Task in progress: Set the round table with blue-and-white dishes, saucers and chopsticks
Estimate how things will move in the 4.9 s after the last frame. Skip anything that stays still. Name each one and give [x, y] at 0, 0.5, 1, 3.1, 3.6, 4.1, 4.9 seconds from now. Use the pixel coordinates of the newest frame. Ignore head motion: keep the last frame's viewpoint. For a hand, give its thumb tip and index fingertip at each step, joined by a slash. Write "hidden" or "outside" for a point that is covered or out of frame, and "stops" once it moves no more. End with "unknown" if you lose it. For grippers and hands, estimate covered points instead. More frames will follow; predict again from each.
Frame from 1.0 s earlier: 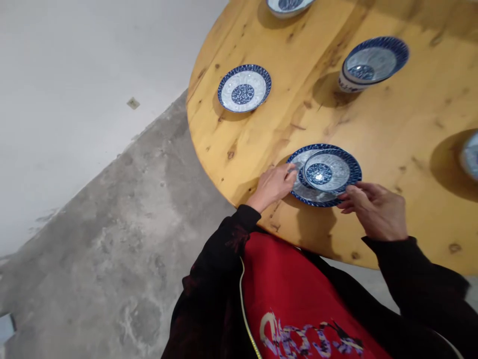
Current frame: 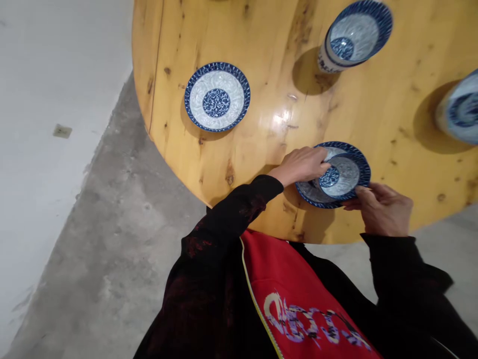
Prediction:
blue-and-white patterned bowl: [338, 176] [335, 176] [322, 176] stops
blue-and-white patterned bowl: [357, 35] [357, 35] [357, 35] [251, 201] [241, 217] [238, 235] [149, 197]
left hand: [328, 164]/[321, 169] [316, 145]/[311, 152] [305, 123]/[303, 127] [233, 195]/[239, 188] [220, 216]/[226, 206] [219, 237]/[224, 222] [128, 193]/[141, 188]
right hand: [351, 189]/[354, 188] [348, 193]/[351, 193] [382, 175]/[379, 177] unknown

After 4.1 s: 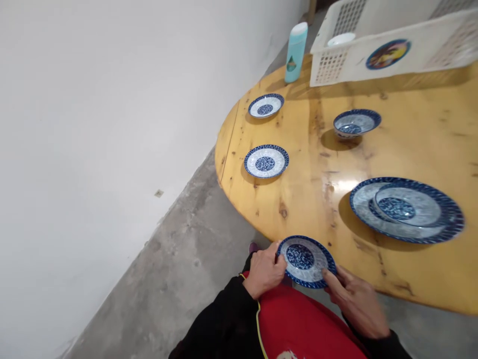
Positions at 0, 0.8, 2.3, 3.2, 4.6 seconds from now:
blue-and-white patterned bowl: [305, 261] [222, 216] [267, 158] [265, 157] [260, 150]
left hand: [282, 257]/[287, 247] [209, 211]/[217, 210] [264, 148]/[265, 155] [264, 147]/[269, 150] [230, 147]/[237, 152]
right hand: [320, 271]/[324, 280] [224, 218]/[228, 223] [264, 168]/[265, 167] [261, 167]/[266, 167] [278, 150]/[280, 150]

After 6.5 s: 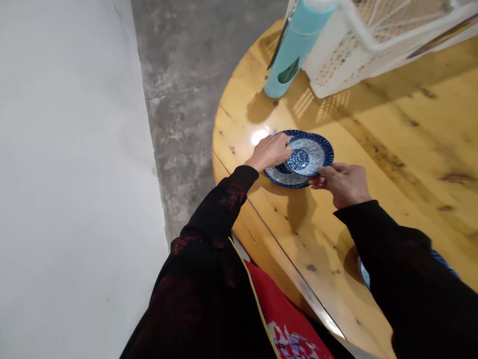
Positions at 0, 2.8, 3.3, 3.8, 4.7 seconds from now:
blue-and-white patterned bowl: [306, 156] [299, 158] [299, 157] [297, 151] [297, 151]
right hand: [315, 172]/[317, 173] [313, 172]/[313, 173] [314, 173]/[314, 173] [330, 182]/[332, 179] [345, 322]/[322, 301]

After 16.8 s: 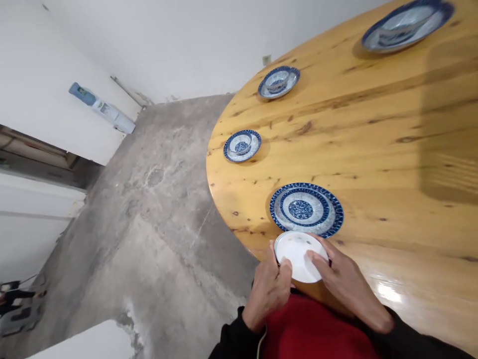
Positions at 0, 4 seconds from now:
small white dish: [301, 256] [323, 120]
left hand: [287, 262]/[279, 244] [234, 154]/[234, 160]
right hand: [310, 251]/[302, 238] [320, 223]/[332, 232]

